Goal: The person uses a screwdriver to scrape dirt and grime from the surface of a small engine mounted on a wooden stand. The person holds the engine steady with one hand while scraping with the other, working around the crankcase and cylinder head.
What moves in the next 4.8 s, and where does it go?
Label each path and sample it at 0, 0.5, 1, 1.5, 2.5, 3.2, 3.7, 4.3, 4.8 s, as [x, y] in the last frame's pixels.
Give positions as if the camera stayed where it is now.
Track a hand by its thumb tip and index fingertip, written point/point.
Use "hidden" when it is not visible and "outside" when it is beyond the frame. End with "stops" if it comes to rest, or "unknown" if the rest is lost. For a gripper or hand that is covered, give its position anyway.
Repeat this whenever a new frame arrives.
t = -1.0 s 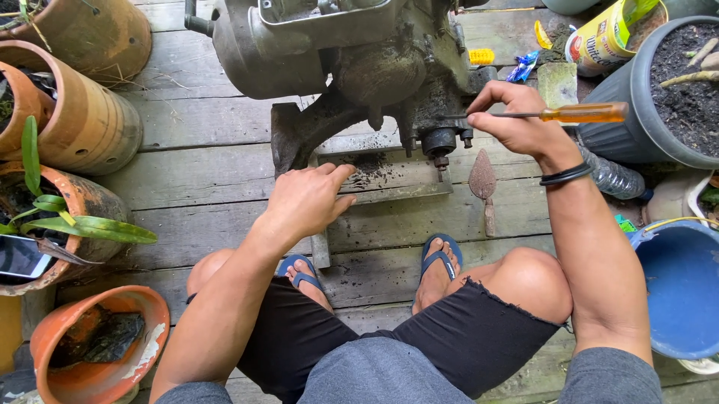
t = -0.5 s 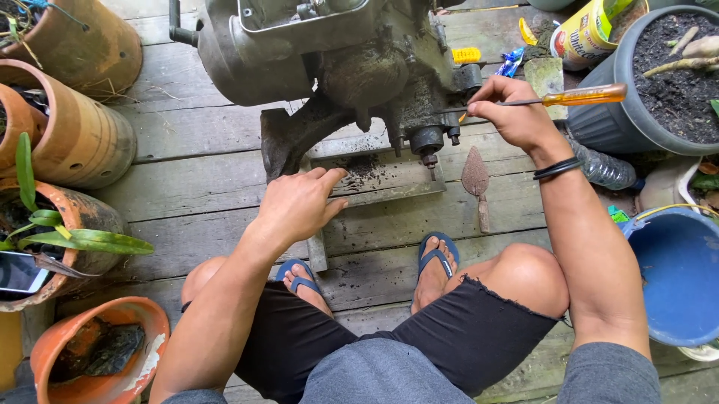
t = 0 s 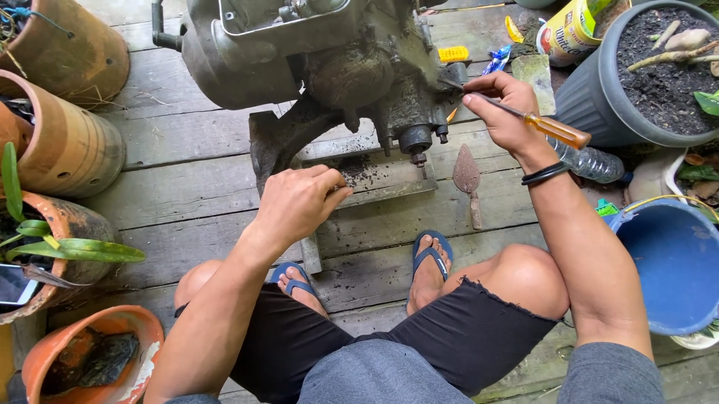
screwdriver with translucent orange handle: [522, 116] [524, 124] [528, 113] [517, 118] [501, 129] [487, 125] [486, 134] [482, 138] [487, 141]
left hand: [350, 189]/[332, 191] [343, 184]/[340, 169] [348, 188]/[342, 170] [346, 190]/[340, 171] [351, 196]/[344, 175] stops
right hand: [464, 98]/[465, 87] [478, 97]/[479, 89] [477, 81]/[477, 72] [469, 90]/[471, 98] [461, 95]/[464, 100] [456, 86]/[459, 92] [457, 101]/[461, 105] [459, 104]/[461, 105] [462, 105]/[466, 109]

